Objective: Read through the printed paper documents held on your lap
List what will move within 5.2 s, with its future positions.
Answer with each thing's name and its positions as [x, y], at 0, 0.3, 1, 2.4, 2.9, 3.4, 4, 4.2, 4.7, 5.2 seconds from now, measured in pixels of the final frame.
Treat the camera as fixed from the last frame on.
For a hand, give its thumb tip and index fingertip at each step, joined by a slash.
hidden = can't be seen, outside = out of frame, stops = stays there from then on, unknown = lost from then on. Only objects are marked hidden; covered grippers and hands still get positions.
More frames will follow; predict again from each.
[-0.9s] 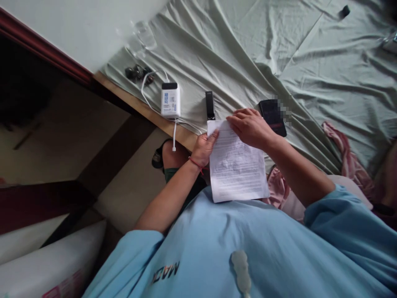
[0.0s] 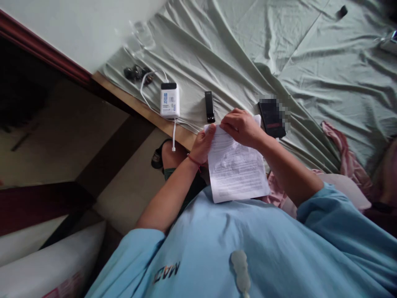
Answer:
printed white paper sheets: [237, 161] [234, 159] [234, 146] [234, 158] [236, 154] [237, 152] [238, 151] [238, 151] [237, 151] [252, 149]
left hand: [213, 123]/[217, 133] [208, 123]/[214, 132] [204, 118]/[211, 126] [208, 135]/[209, 142] unknown
right hand: [220, 123]/[223, 130] [248, 116]/[251, 102] [257, 137]/[252, 141] [253, 141]/[254, 147] [253, 137]/[256, 144] [254, 136]/[256, 143] [254, 136]/[255, 142] [254, 136]/[255, 142] [255, 135]/[257, 143] [281, 137]/[273, 140]

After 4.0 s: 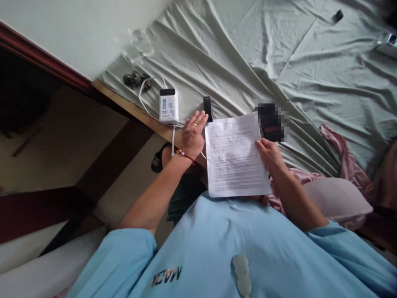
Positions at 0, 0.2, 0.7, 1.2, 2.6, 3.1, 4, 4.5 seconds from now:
printed white paper sheets: [237, 156] [237, 156] [237, 156] [251, 154] [228, 146] stops
left hand: [198, 129]/[210, 115] [199, 129]/[212, 117] [203, 129]/[212, 118] [206, 143]/[214, 141] [203, 145]/[203, 154] [203, 145]/[203, 154] [205, 143]/[206, 152] [205, 143]/[206, 153]
right hand: [254, 141]/[254, 146] [253, 141]/[254, 146] [254, 140]/[256, 148] [279, 143]/[273, 145] [257, 147]/[255, 148] stops

